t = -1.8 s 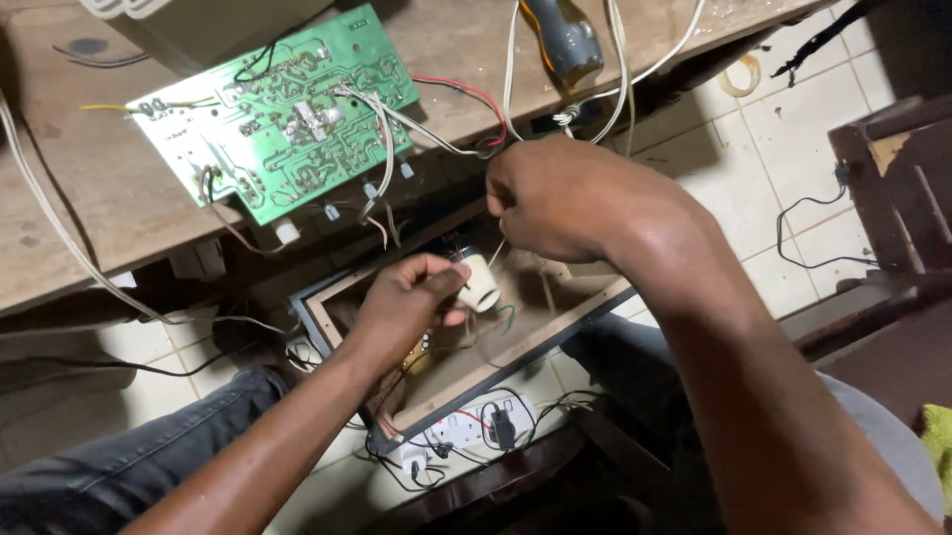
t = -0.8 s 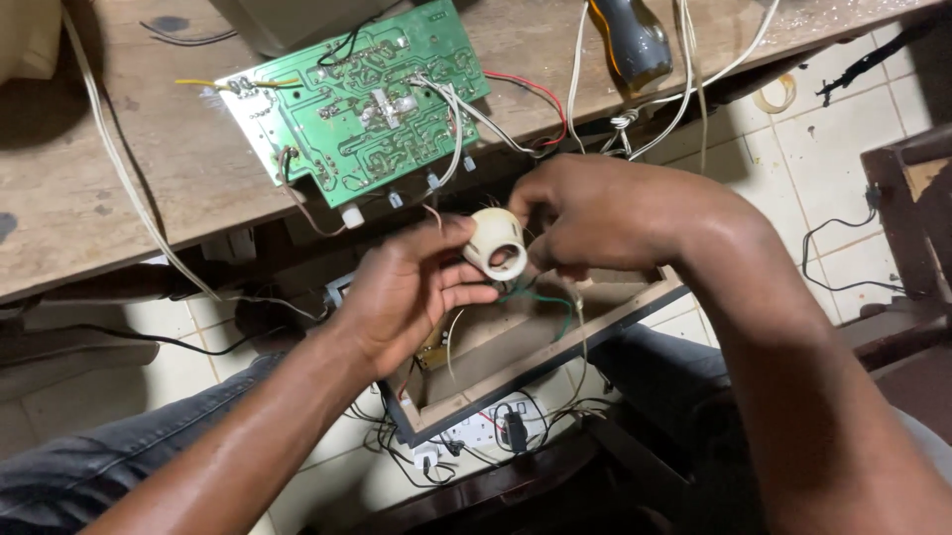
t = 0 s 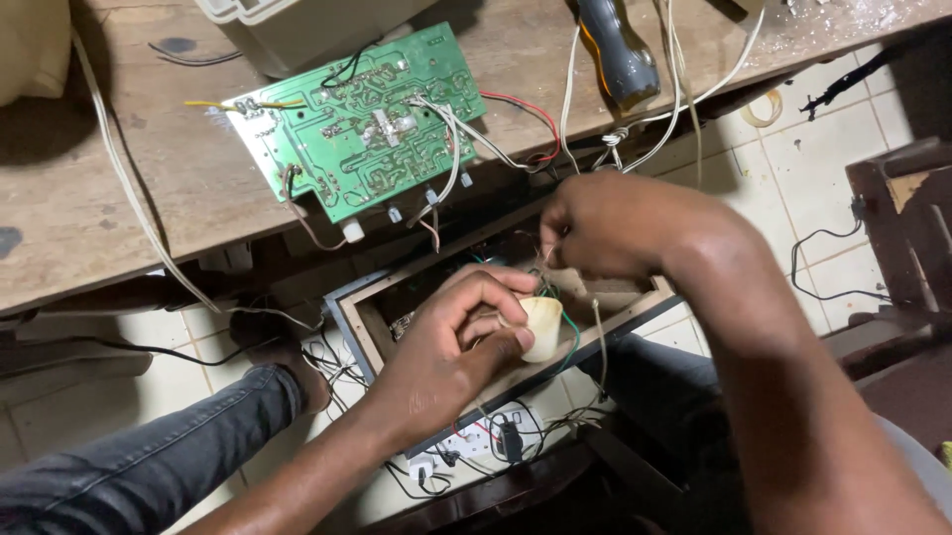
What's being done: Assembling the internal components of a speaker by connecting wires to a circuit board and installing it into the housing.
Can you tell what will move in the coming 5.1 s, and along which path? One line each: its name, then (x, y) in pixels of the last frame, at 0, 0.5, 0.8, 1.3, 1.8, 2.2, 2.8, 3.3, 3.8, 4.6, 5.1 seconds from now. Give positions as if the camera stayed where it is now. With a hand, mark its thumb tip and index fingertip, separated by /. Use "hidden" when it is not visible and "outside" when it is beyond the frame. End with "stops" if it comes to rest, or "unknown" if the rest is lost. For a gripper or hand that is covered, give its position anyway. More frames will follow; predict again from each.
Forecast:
cream plastic port tube: (535, 327) (490, 344) hidden hidden hidden hidden hidden hidden hidden hidden hidden
small yellow and green circuit board: (405, 327) (405, 327) (405, 327) (440, 360) (475, 349) (522, 299) (398, 367) (390, 468) (354, 415) (386, 330) (396, 331)
bunch of white, red and green wires: (562, 297) (568, 265) (567, 265) (585, 261) (589, 264) (596, 259) (531, 295) (514, 289) (451, 400) stops
left hand: (528, 336)/(524, 331) (513, 350)/(501, 328) (491, 350)/(496, 352) (443, 339)/(436, 311) (442, 354)/(459, 316) (433, 355)/(447, 311) (464, 364)/(446, 326) (399, 360)/(465, 299) (416, 304)/(467, 242) (401, 230)/(489, 272) (401, 235)/(480, 272)
right hand: (580, 253)/(560, 277) (632, 212)/(610, 233) (622, 208)/(600, 227) (601, 203)/(604, 232) (604, 209)/(602, 226) (643, 225)/(589, 230) (651, 232)/(604, 253) (613, 225)/(592, 235) (488, 323)/(409, 278) (526, 249)/(496, 214) (546, 252)/(492, 208)

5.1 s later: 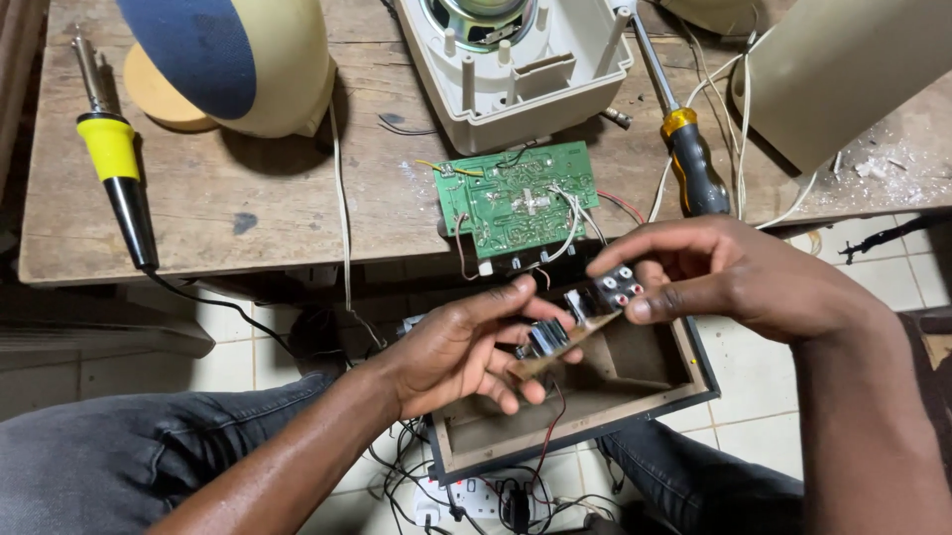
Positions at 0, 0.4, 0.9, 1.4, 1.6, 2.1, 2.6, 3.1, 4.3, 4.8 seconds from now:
left hand: (528, 281)/(571, 324) (548, 340)/(565, 324) (561, 374)/(523, 329) (558, 361)/(538, 313) (547, 340)/(557, 284) (552, 325)/(560, 288) (548, 327)/(560, 293) (564, 371)/(570, 331) (570, 392)/(575, 338) (550, 323)/(569, 321)
right hand: (631, 319)/(590, 277) (638, 323)/(593, 281) (630, 323)/(595, 295) (627, 351)/(616, 332) (627, 351)/(637, 325) (626, 356)/(634, 322) (627, 353)/(621, 316) (605, 312)/(583, 302) (607, 351)/(589, 325) (602, 298)/(591, 324)

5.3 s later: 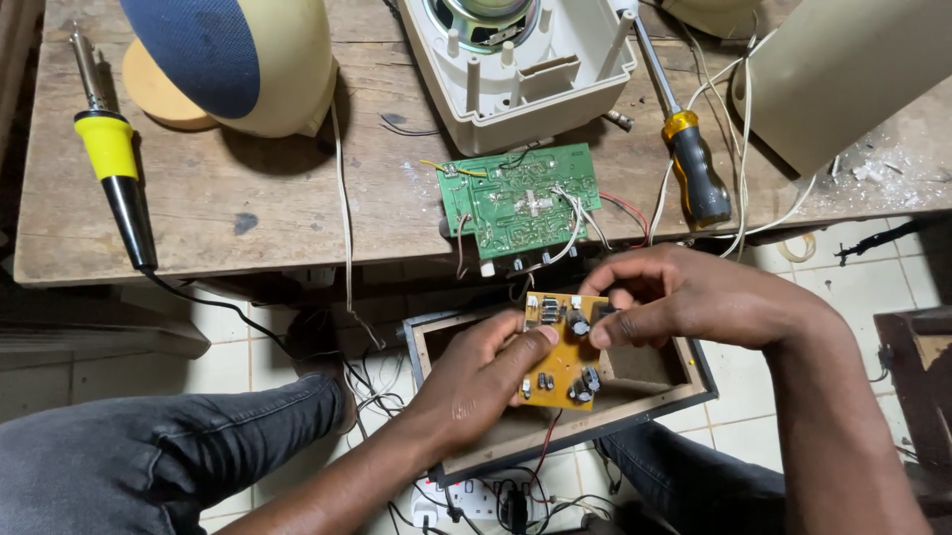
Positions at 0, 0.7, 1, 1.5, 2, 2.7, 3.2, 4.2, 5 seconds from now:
small yellow and green circuit board: (562, 351) (565, 347) (563, 341) (563, 336) (564, 334) (568, 340) (573, 345) (582, 369) (592, 373)
left hand: (551, 328)/(561, 330) (547, 338)/(549, 330) (543, 347)/(550, 330) (539, 343)/(548, 324) (545, 343)/(554, 326) (549, 337)/(556, 331) (538, 330)/(557, 306) (528, 350)/(526, 333) (532, 342)/(531, 350)
right hand: (599, 340)/(580, 321) (601, 357)/(578, 328) (598, 369)/(580, 329) (593, 370)/(586, 330) (597, 361)/(599, 329) (596, 361)/(603, 328) (594, 359)/(598, 331) (571, 346)/(567, 343) (568, 344)/(578, 343)

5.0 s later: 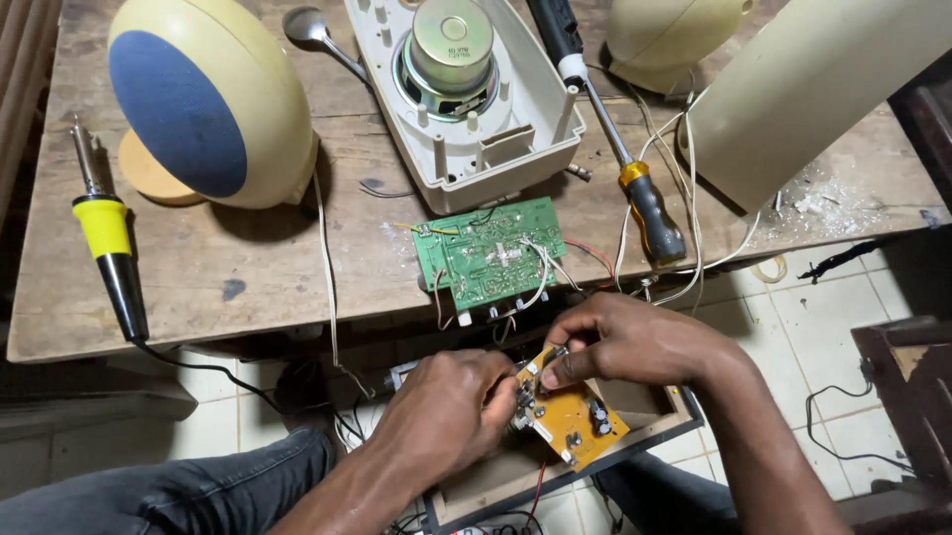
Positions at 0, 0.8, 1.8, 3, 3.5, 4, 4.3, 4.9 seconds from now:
small yellow and green circuit board: (570, 412) (567, 418) (572, 407) (553, 389) (550, 388) (549, 389) (563, 387) (561, 385)
left hand: (511, 385)/(512, 392) (512, 404)/(499, 401) (513, 372)/(520, 364) (528, 403)/(509, 338) (523, 396)/(510, 341) (525, 393)/(514, 353) (524, 393)/(523, 345) (513, 384)/(510, 344)
right hand: (544, 386)/(554, 383) (537, 389)/(559, 389) (538, 360)/(582, 377) (535, 343)/(566, 367) (535, 339)/(568, 364) (534, 340)/(565, 367) (541, 338)/(579, 365) (552, 331)/(560, 356)

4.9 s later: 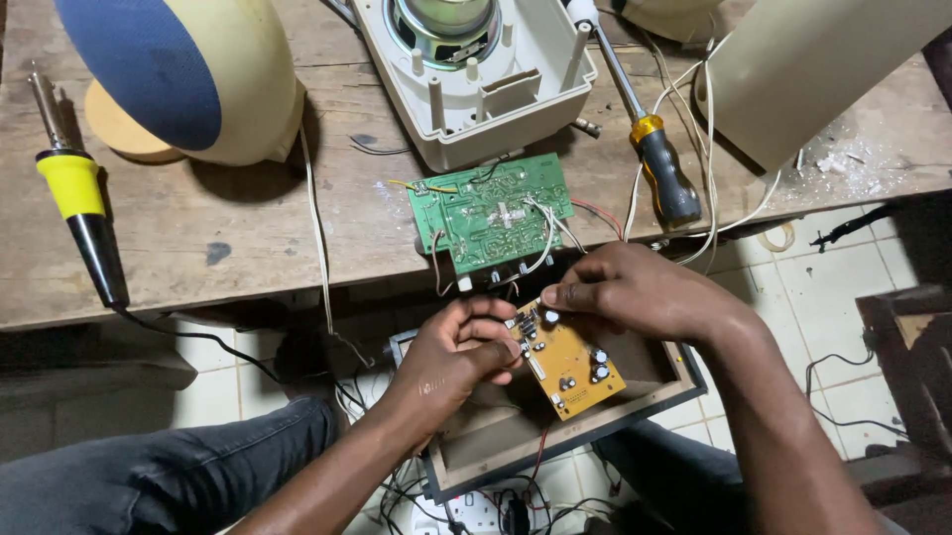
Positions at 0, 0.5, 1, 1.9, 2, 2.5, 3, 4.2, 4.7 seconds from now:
small yellow and green circuit board: (565, 355) (550, 352) (544, 345) (541, 346) (541, 345) (546, 347) (547, 347) (530, 366) (508, 386)
left hand: (515, 354)/(512, 313) (529, 353)/(503, 318) (540, 393)/(539, 366) (535, 370)/(536, 365) (536, 370)/(536, 367) (525, 347)/(533, 365) (529, 375)/(540, 373) (541, 377)/(543, 360) (512, 392)/(505, 384)
right hand: (557, 299)/(564, 326) (563, 289)/(567, 323) (548, 287)/(590, 320) (539, 289)/(586, 320) (537, 289)/(587, 323) (536, 285)/(584, 325) (538, 284)/(589, 327) (541, 308)/(565, 340) (557, 311)/(570, 320)

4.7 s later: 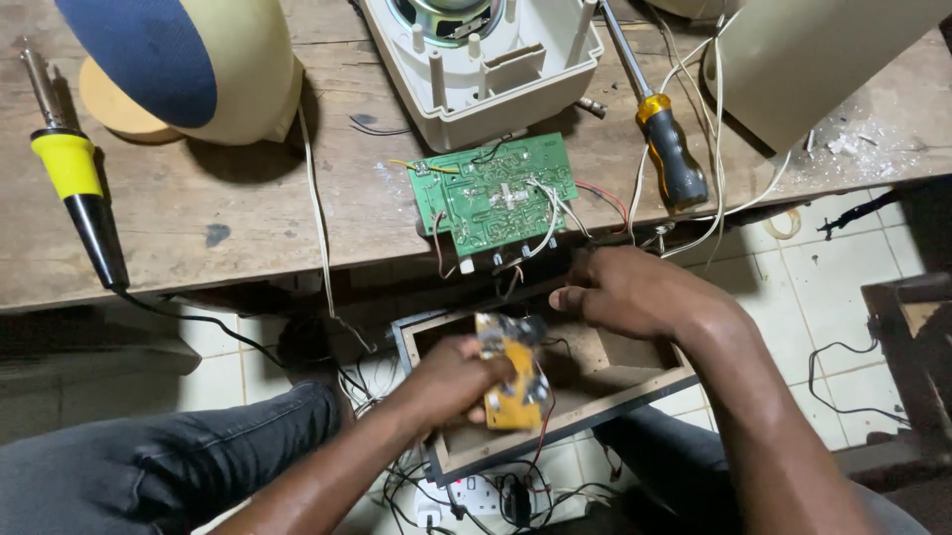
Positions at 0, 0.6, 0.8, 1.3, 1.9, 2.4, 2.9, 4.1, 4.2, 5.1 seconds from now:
small yellow and green circuit board: (510, 372) (546, 415) (507, 347) (465, 327) (456, 321) (437, 323) (454, 325) (460, 334) (454, 335) (447, 327)
bunch of white, red and green wires: (553, 372) (516, 358) (552, 344) (512, 353) (506, 350) (488, 379) (528, 361) (515, 381) (509, 390) (473, 389)
left hand: (515, 377)/(508, 369) (546, 401)/(548, 399) (507, 336)/(519, 344) (451, 300)/(462, 318) (443, 298)/(447, 309) (421, 299)/(427, 316) (453, 325)/(426, 309) (451, 309)/(456, 328) (442, 308)/(446, 323) (451, 304)/(458, 330)
right hand: (561, 296)/(573, 306) (613, 303)/(584, 320) (582, 347)/(576, 349) (498, 355)/(503, 361) (494, 328)/(514, 338) (459, 400)/(438, 382) (530, 448)/(519, 425) (510, 356)/(513, 359) (518, 389)/(501, 385) (459, 389)/(441, 390)

